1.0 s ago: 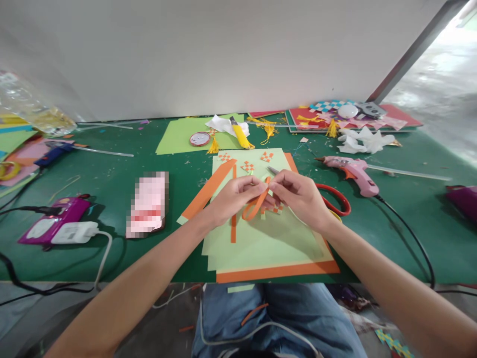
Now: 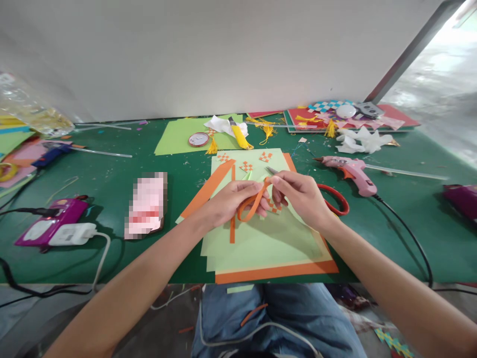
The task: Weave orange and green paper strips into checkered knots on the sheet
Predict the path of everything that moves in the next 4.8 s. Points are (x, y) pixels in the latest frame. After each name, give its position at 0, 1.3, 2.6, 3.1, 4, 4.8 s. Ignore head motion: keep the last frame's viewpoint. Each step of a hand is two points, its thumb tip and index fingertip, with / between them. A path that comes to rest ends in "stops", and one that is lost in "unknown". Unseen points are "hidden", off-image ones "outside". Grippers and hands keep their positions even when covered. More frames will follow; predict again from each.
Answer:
orange paper strip: (252, 207) (250, 207) (255, 205) (259, 203) (273, 180) (278, 171)
left hand: (266, 184)/(266, 199) (264, 181)/(266, 196) (274, 190)/(274, 202) (271, 192)/(273, 207) (267, 184)/(269, 202) (260, 179)/(263, 194)
right hand: (271, 178)/(272, 194) (270, 188)/(257, 179) (267, 187)/(269, 193) (271, 184)/(275, 190) (286, 172)/(290, 177) (298, 164)/(305, 170)

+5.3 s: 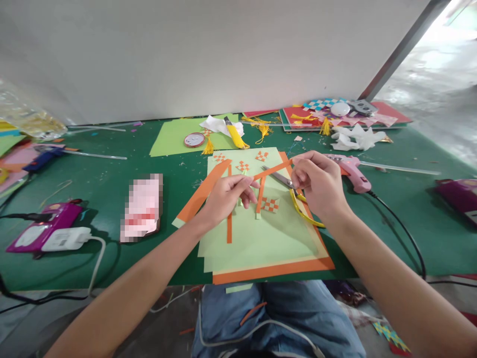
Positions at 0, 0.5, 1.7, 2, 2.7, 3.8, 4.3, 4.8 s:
orange paper strip: (271, 170) (273, 173) (263, 185) (256, 191) (252, 201) (249, 210) (260, 192) (276, 175)
left hand: (254, 177)/(258, 194) (259, 184)/(256, 201) (264, 191)/(264, 205) (260, 182)/(268, 199) (265, 185)/(264, 204) (266, 193)/(263, 210) (266, 191)/(261, 210) (261, 187)/(261, 204)
right hand: (293, 164)/(298, 167) (295, 166)/(299, 168) (276, 173)/(281, 180) (270, 178)/(272, 186) (264, 185)/(262, 187) (263, 184)/(269, 193) (272, 176)/(276, 184) (294, 167)/(299, 169)

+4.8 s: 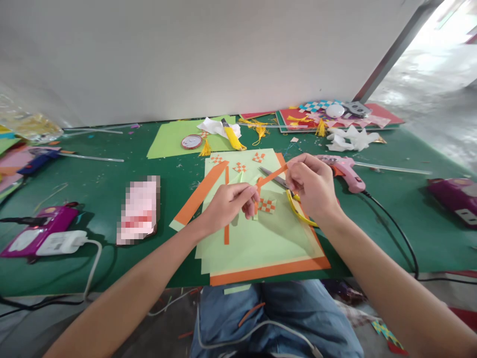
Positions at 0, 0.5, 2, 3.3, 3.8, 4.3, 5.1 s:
orange paper strip: (271, 176) (269, 174) (257, 199) (260, 211) stops
orange paper strip: (227, 203) (227, 203) (227, 203) (227, 203) (228, 165) (243, 202) (274, 171)
left hand: (257, 188)/(257, 205) (252, 182)/(252, 203) (242, 189)/(237, 189) (221, 181)/(232, 174) (225, 174)/(229, 163) (251, 173)/(250, 165) (264, 197)/(264, 198)
right hand: (289, 168)/(293, 171) (291, 165)/(295, 169) (266, 184)/(254, 180) (259, 190)/(248, 192) unknown

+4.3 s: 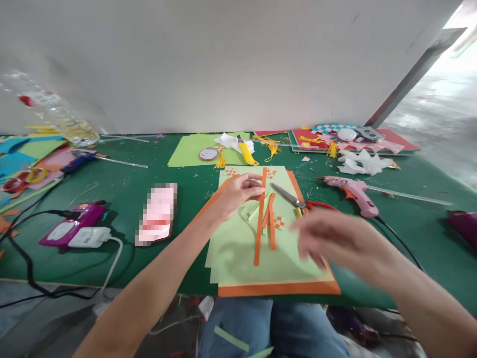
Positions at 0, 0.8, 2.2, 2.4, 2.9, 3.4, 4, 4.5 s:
orange paper strip: (260, 216) (290, 190) (277, 212) (279, 214) (280, 215) (279, 216) (287, 227) (290, 228)
left hand: (266, 189)/(264, 181) (277, 212)/(277, 213) (276, 202)/(278, 194) (275, 203)/(276, 206) (275, 203)/(282, 190) (271, 202)/(284, 190) (283, 210)/(284, 209) (284, 213)/(288, 207)
right hand: (291, 218)/(283, 213) (310, 162)/(310, 168) (272, 196)/(280, 203) (271, 197)/(280, 204) (273, 195)/(277, 199) (273, 201)/(278, 206) (277, 213)/(284, 212) (275, 213)/(279, 216)

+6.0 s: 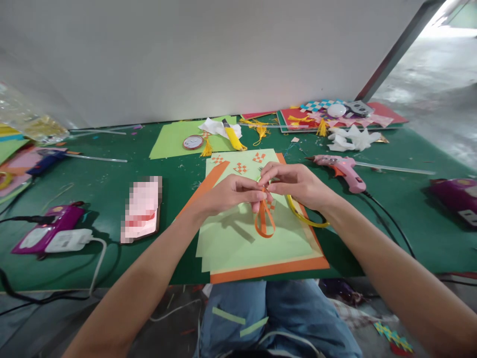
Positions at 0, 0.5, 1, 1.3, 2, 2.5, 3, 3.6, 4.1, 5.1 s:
orange paper strip: (265, 223) (265, 227) (266, 216) (266, 214) (269, 200) (274, 200) (259, 179) (252, 174) (245, 168) (240, 166)
left hand: (268, 196)/(267, 206) (270, 200)/(266, 211) (265, 188)/(267, 195) (264, 187)/(270, 190) (256, 175)/(262, 181) (257, 175)/(267, 175) (244, 160)/(254, 160) (258, 172)/(248, 186) (248, 164)/(242, 181) (251, 167)/(246, 184)
right hand: (267, 189)/(260, 188) (266, 194)/(262, 195) (270, 183)/(254, 180) (270, 183)/(253, 180) (265, 172)/(257, 189) (260, 182)/(260, 194) (260, 183)/(260, 193) (256, 182)/(260, 193) (257, 179)/(259, 190) (258, 180)/(263, 189)

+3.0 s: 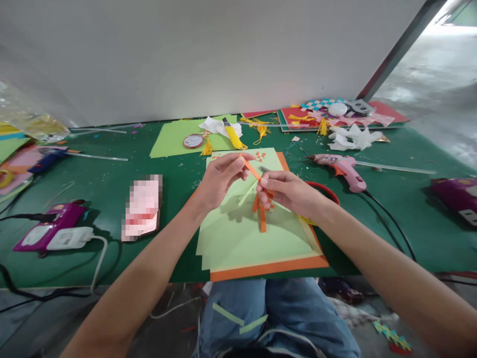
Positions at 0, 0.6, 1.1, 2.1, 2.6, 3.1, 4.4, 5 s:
orange paper strip: (259, 178) (252, 173) (245, 167) (240, 165) (245, 168) (244, 168) (255, 168) (242, 193)
left hand: (244, 159)/(254, 158) (258, 170)/(248, 185) (248, 163)/(242, 180) (251, 165)/(246, 182) (242, 156)/(248, 165) (226, 147)/(235, 153) (251, 169)/(249, 181) (260, 178)/(253, 199)
right hand: (260, 181)/(260, 191) (256, 180)/(260, 192) (257, 177)/(259, 189) (258, 179)/(263, 188) (256, 179)/(262, 189) (259, 178)/(267, 190) (275, 162)/(275, 170) (263, 177)/(264, 183)

